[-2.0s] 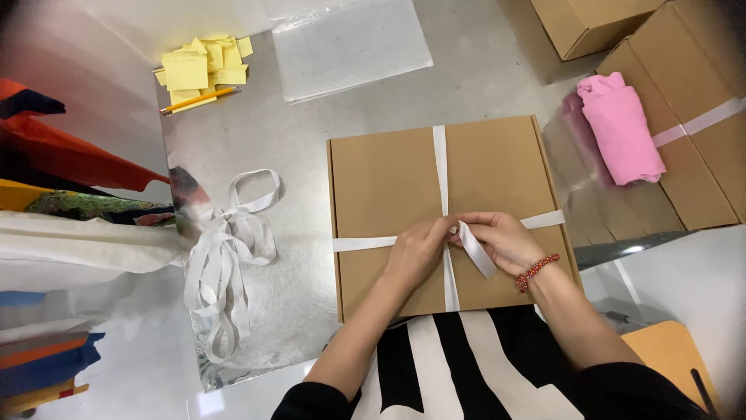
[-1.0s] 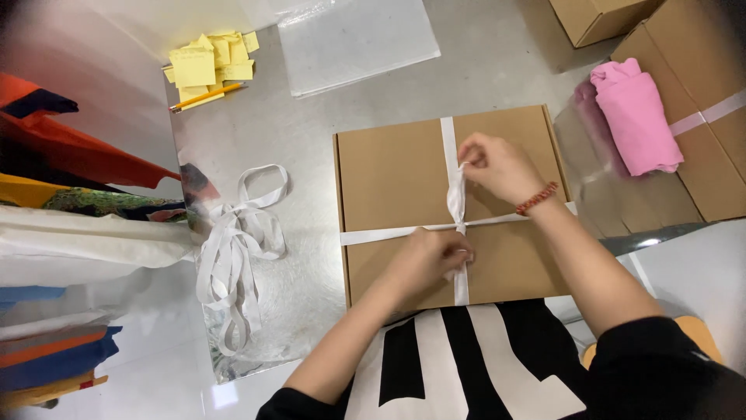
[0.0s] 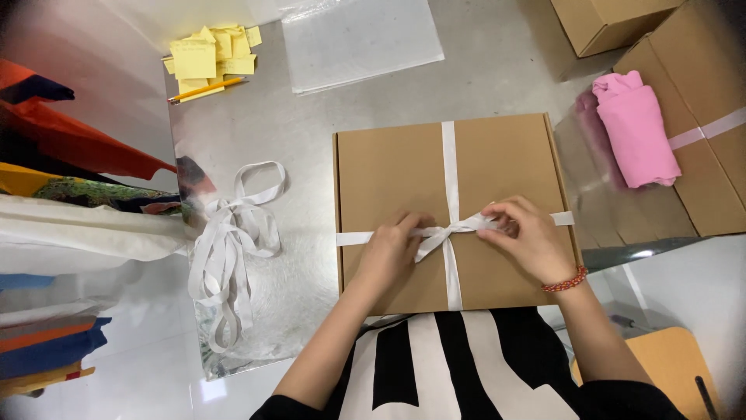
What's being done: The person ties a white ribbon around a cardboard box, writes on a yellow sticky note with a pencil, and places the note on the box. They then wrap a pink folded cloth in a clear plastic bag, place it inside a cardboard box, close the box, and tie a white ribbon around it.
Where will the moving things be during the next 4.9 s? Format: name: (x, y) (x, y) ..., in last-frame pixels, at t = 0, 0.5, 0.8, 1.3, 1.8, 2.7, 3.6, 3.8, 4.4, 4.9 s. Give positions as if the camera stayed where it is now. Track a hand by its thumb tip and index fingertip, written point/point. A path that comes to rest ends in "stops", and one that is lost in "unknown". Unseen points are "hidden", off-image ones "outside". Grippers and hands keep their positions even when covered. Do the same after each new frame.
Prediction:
flat brown cardboard box: (451, 213) (451, 213) (451, 213) (451, 213) (451, 213) (451, 213) (443, 175) (441, 161) (441, 158) (446, 156)
white ribbon: (450, 230) (465, 222) (462, 222) (457, 222) (453, 227) (448, 232) (445, 165) stops
left hand: (417, 241)/(431, 223) (459, 239)/(462, 235) (463, 238)/(461, 221) (455, 224)/(449, 216) (457, 215)/(448, 209) (383, 216)/(379, 213) (340, 157)/(340, 148) (341, 144)/(337, 136) (334, 157)/(322, 153) (322, 177)/(323, 171)
right hand: (481, 236)/(484, 215) (484, 223)/(484, 216) (477, 203)/(478, 202) (494, 223)/(497, 222) (464, 275)/(478, 278) (476, 208)/(477, 203) (533, 155)/(547, 141) (525, 139)/(538, 128) (540, 145)/(559, 127) (501, 147)/(517, 122)

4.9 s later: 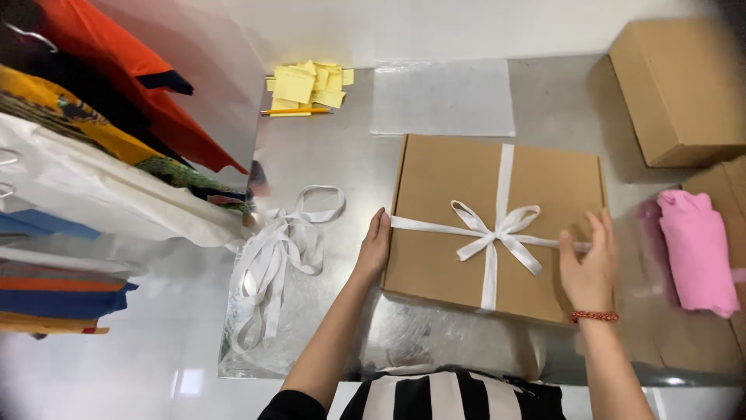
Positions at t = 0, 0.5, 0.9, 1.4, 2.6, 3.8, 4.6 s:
small yellow sticky note: hidden hidden hidden hidden (309, 86) (387, 146) (433, 217)
yellow pencil: (296, 112) (296, 112) (296, 112) (296, 112) (296, 112) (303, 115) (421, 223)
left hand: (385, 215)/(383, 209) (332, 159)/(335, 154) (321, 113)/(308, 106) (317, 109)/(306, 106) (294, 89)/(298, 82) (298, 113)/(298, 117) (419, 234)/(419, 232)
right hand: (566, 234)/(586, 215) (373, 155)/(377, 144) (376, 139)/(383, 132) (379, 141)/(384, 133) (380, 128)/(382, 133) (390, 146)/(391, 145) (431, 220)/(439, 189)

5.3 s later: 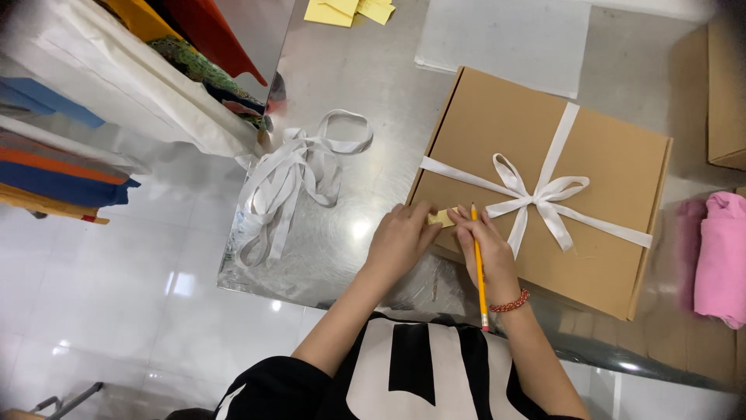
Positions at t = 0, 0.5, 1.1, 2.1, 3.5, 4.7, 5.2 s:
yellow pencil: (479, 266) (498, 256) (496, 241) (498, 241) (502, 239) (534, 229) (563, 212)
left hand: (439, 227)/(433, 214) (431, 228)/(411, 189) (430, 224)/(410, 185) (431, 225)/(427, 203) (432, 223)/(409, 185) stops
right hand: (457, 227)/(455, 235) (445, 213)/(442, 204) (441, 223)/(439, 219) (445, 222)/(443, 218) (453, 218)/(451, 213) (474, 201)/(474, 198) (524, 182)/(521, 178)

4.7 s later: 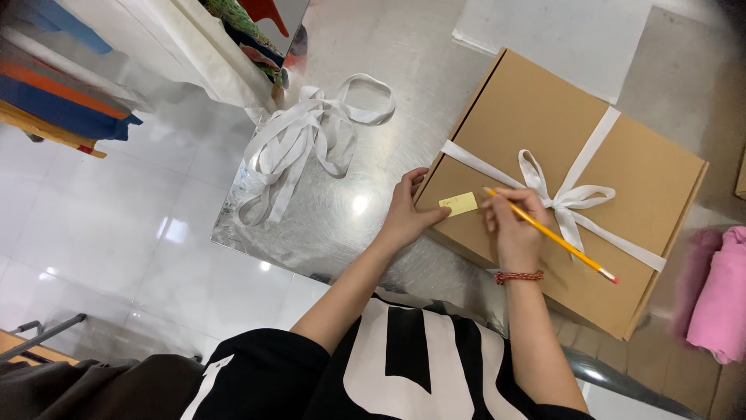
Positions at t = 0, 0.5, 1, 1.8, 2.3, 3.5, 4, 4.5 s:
yellow pencil: (550, 234) (584, 222) (531, 231) (527, 231) (529, 229) (536, 230) (532, 243) (524, 240)
right hand: (493, 196)/(494, 192) (549, 184)/(547, 179) (470, 206)/(472, 202) (469, 208)/(468, 203) (474, 206)/(471, 200) (479, 205)/(480, 201) (484, 200)/(486, 200) (461, 212)/(468, 207)

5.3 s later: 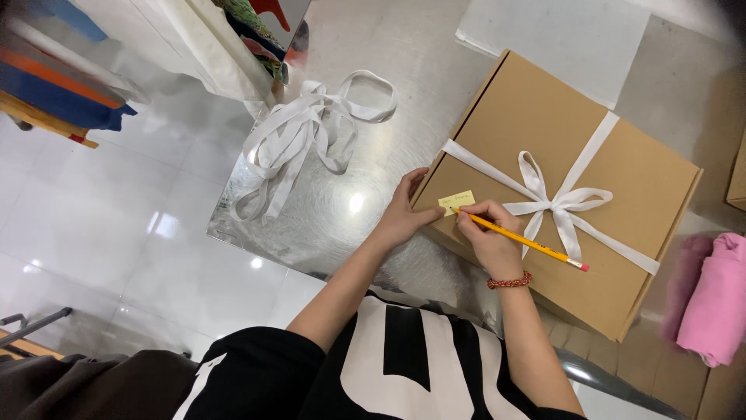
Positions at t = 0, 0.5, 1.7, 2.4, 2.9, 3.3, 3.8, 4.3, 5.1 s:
yellow pencil: (521, 239) (524, 238) (529, 228) (556, 219) (532, 226) (531, 226) (531, 226) (521, 230) (527, 227)
left hand: (445, 214)/(428, 169) (445, 212)/(428, 168) (444, 212)/(427, 167) (444, 212)/(429, 167) (440, 204)/(428, 165) (438, 201)/(440, 174) (438, 202)/(444, 187) stops
right hand: (462, 215)/(462, 211) (466, 213)/(467, 210) (470, 209)/(470, 206) (495, 192)/(496, 189) (475, 193)/(473, 187) (476, 193)/(473, 186) (472, 197)/(472, 188) (465, 207)/(463, 200) (470, 207)/(468, 201)

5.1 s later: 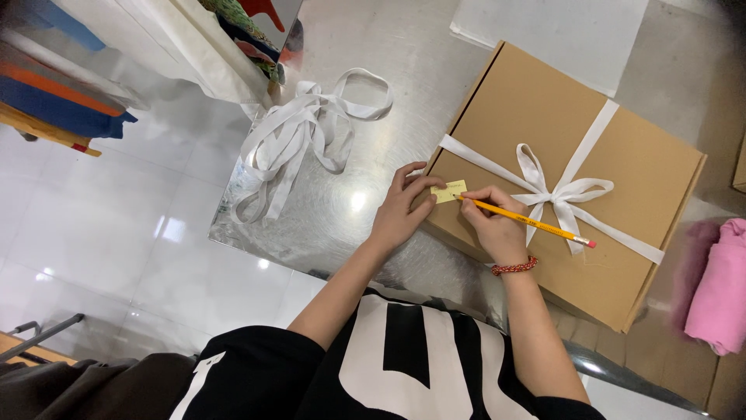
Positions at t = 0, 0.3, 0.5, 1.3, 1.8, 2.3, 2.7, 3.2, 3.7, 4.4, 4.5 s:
small yellow sticky note: (449, 191) (448, 192) (449, 191) (450, 192) (450, 191) (450, 191) (454, 198) (460, 195) (459, 193) (476, 185) (527, 166)
yellow pencil: (525, 220) (524, 220) (527, 219) (530, 221) (533, 221) (537, 219) (554, 156) (487, 131) (342, 52) (377, 22) (380, 24)
left hand: (433, 199)/(443, 186) (433, 199)/(442, 187) (433, 198)/(442, 185) (433, 198)/(443, 187) (434, 198)/(444, 187) (433, 197)/(443, 186) (438, 199)/(440, 184) (447, 175)/(435, 139) (342, 10)/(345, 21) (364, 52)/(377, 15) (366, 55)/(379, 19)
right hand: (467, 202)/(465, 196) (467, 202)/(466, 195) (469, 201)/(467, 194) (474, 201)/(472, 195) (476, 199)/(474, 193) (479, 198)/(477, 192) (526, 179)/(501, 198) (494, 181)/(498, 197) (444, 191)/(453, 168) (474, 182)/(477, 180) (542, 179)/(543, 164)

